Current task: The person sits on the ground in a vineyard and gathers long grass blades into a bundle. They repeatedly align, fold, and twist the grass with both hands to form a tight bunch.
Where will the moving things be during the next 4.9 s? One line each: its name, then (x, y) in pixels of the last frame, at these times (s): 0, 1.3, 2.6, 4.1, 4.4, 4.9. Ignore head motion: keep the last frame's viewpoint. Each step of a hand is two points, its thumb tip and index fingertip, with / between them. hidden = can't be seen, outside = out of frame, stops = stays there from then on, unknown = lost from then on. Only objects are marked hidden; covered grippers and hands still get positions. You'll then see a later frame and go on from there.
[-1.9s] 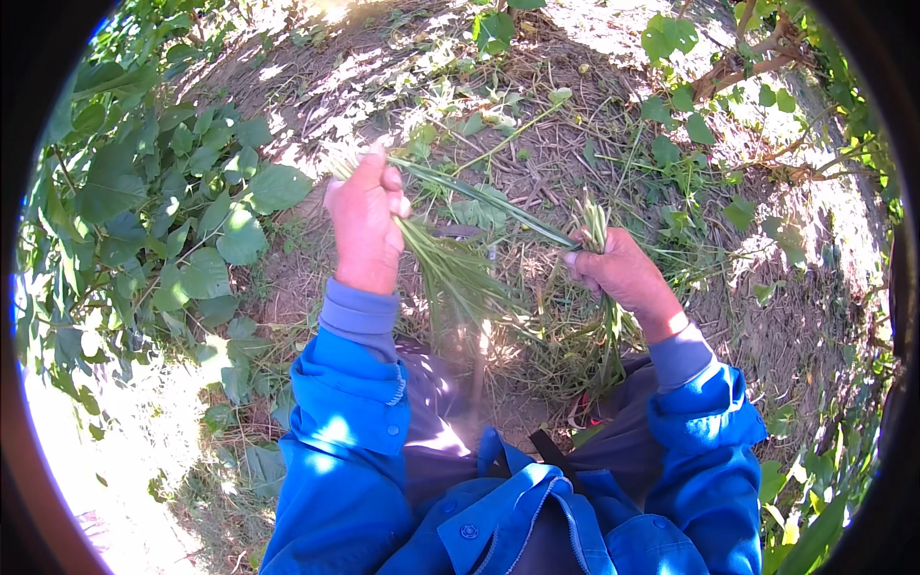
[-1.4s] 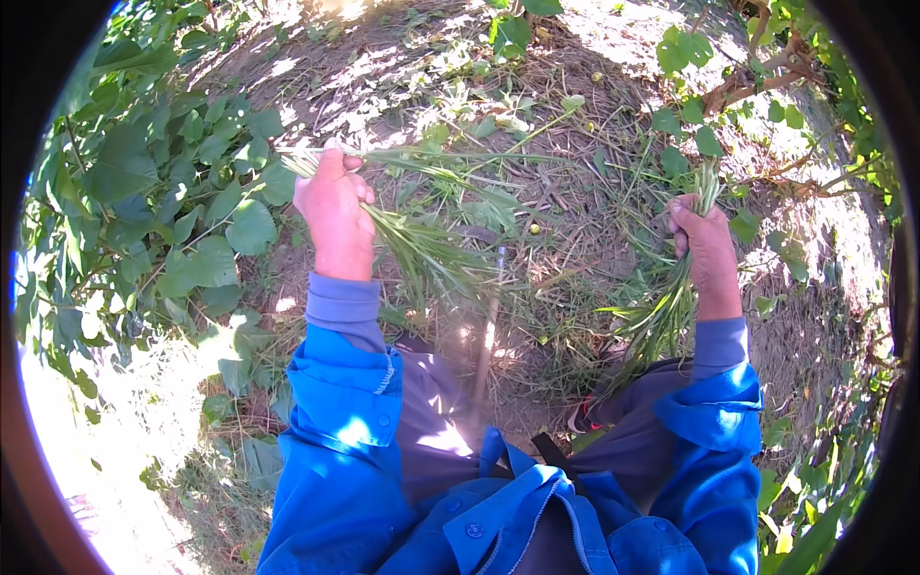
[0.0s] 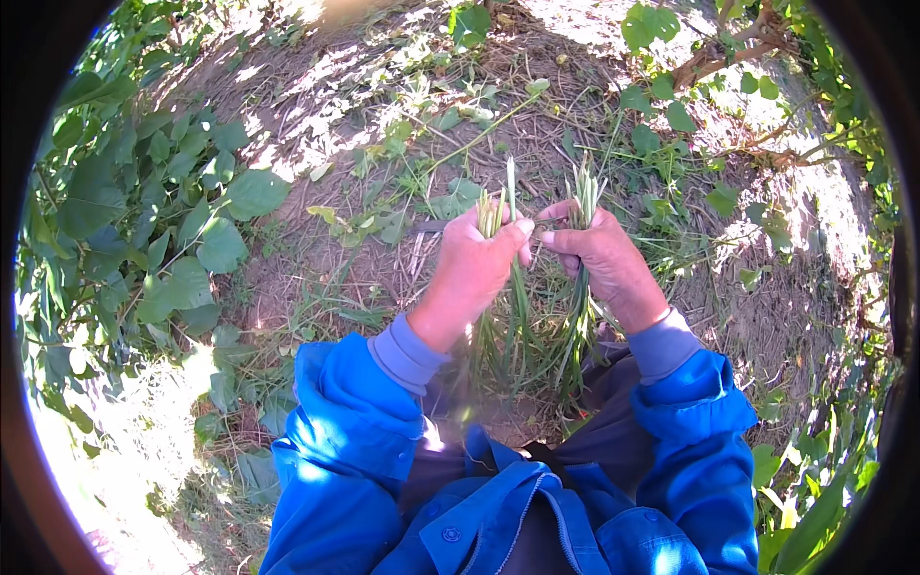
bundle of long grass blades: (506, 280) (489, 278) (376, 235) (490, 282) (494, 282) (498, 288)
bundle of long grass blades: (582, 280) (568, 290) (648, 255) (559, 289) stops
left hand: (527, 223)/(522, 226) (502, 206)/(499, 209) (335, 151)/(333, 157) (498, 202)/(495, 209) (503, 207)/(499, 214) (506, 208)/(503, 214)
right hand: (549, 236)/(547, 219) (533, 252)/(526, 237) (649, 178)/(650, 174) (519, 258)/(526, 238) (521, 257)/(527, 237) (520, 268)/(522, 249)

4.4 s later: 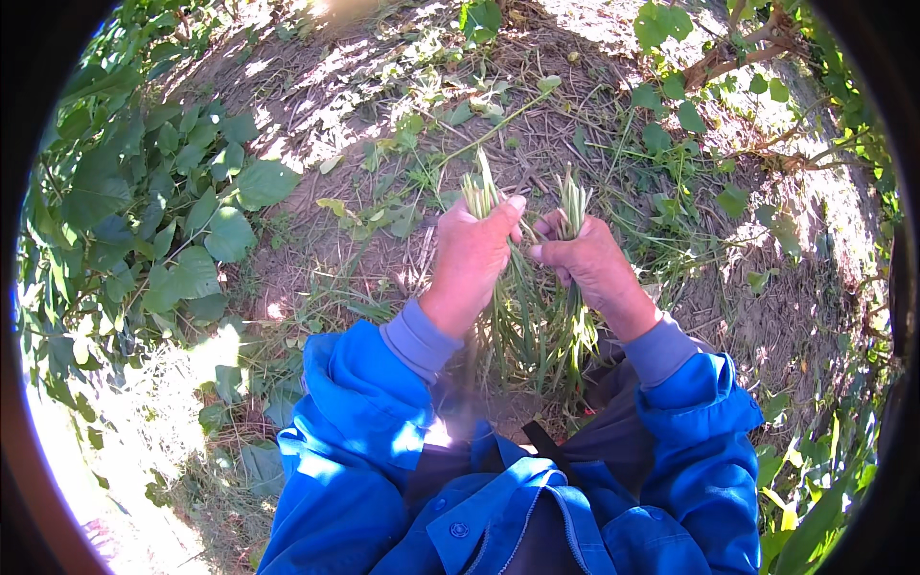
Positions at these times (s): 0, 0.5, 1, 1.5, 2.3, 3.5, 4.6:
bundle of long grass blades: (506, 276) (510, 282) (513, 282) (506, 274) (508, 273) (515, 276) (425, 246)
bundle of long grass blades: (574, 285) (573, 290) (573, 291) (575, 291) (580, 285) (583, 283) (628, 259)
left hand: (517, 200)/(512, 208) (520, 202)/(517, 208) (525, 206)/(522, 207) (514, 195)/(509, 202) (542, 230)/(537, 230) (546, 250)/(541, 252) (434, 184)/(428, 196)
right hand: (534, 251)/(540, 232) (533, 263)/(535, 244) (533, 268)/(530, 247) (532, 264)/(535, 246) (539, 255)/(542, 233) (548, 254)/(555, 233) (607, 205)/(617, 193)

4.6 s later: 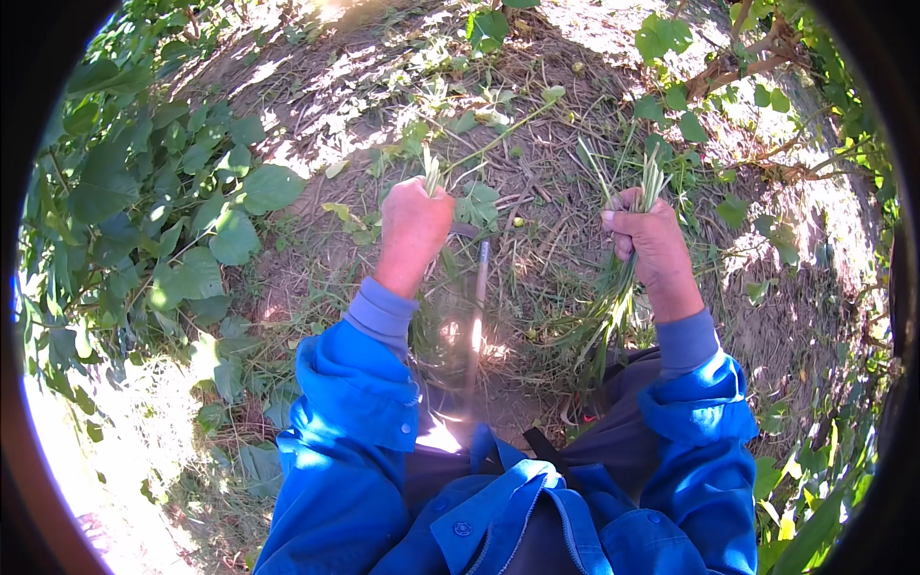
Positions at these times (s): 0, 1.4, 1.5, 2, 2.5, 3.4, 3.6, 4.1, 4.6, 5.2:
bundle of long grass blades: (430, 252) (476, 265) (475, 265) (483, 266) (484, 267) (474, 251) (471, 245) (509, 271) (507, 278) (511, 283)
bundle of long grass blades: (628, 267) (580, 294) (581, 294) (578, 297) (577, 301) (574, 296) (575, 294) (580, 286) (578, 286) (572, 295)
left hand: (441, 191)/(434, 203) (487, 180)/(482, 194) (480, 177)/(477, 191) (480, 173)/(487, 194) (487, 173)/(496, 199) (468, 166)/(478, 184) (462, 159)/(473, 179) (528, 205)/(524, 220) (549, 224)/(542, 241) (555, 238)/(550, 236)
right hand: (608, 214)/(618, 203) (539, 263)/(545, 249) (540, 262)/(547, 247) (537, 267)/(543, 253) (535, 272)/(542, 253) (537, 254)/(542, 246) (546, 236)/(550, 237) (575, 205)/(565, 222) (559, 220)/(558, 228) (544, 258)/(544, 243)

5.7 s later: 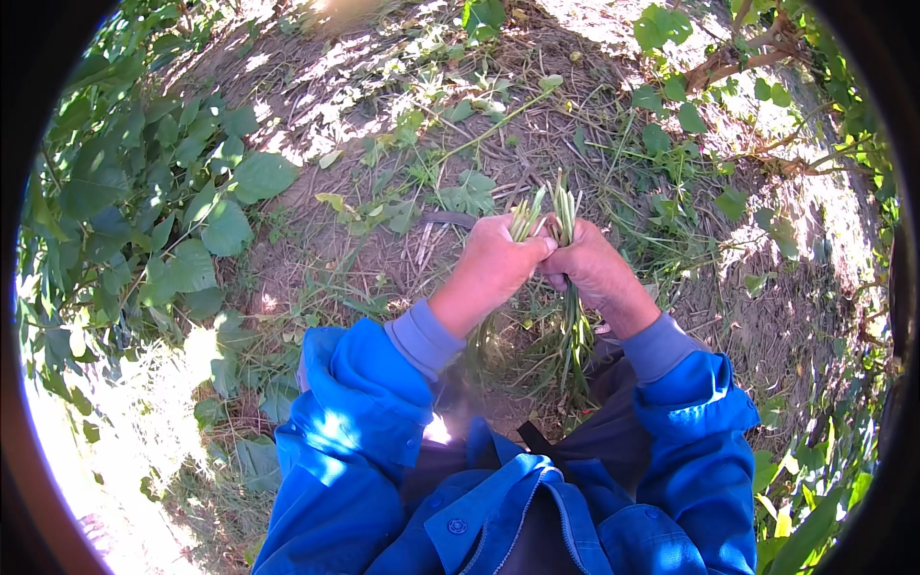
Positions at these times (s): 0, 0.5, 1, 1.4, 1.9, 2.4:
bundle of long grass blades: (506, 279) (497, 278) (502, 275) (503, 277) (502, 281) (483, 274)
left hand: (550, 240)/(545, 245) (539, 238)/(537, 245) (549, 230)/(544, 233) (549, 235)/(544, 242) (555, 232)/(550, 245) (520, 205)/(517, 211)
right hand: (541, 267)/(536, 251) (539, 263)/(529, 241) (537, 256)/(531, 240) (538, 262)/(528, 243) (534, 267)/(527, 256) (532, 240)/(527, 238)

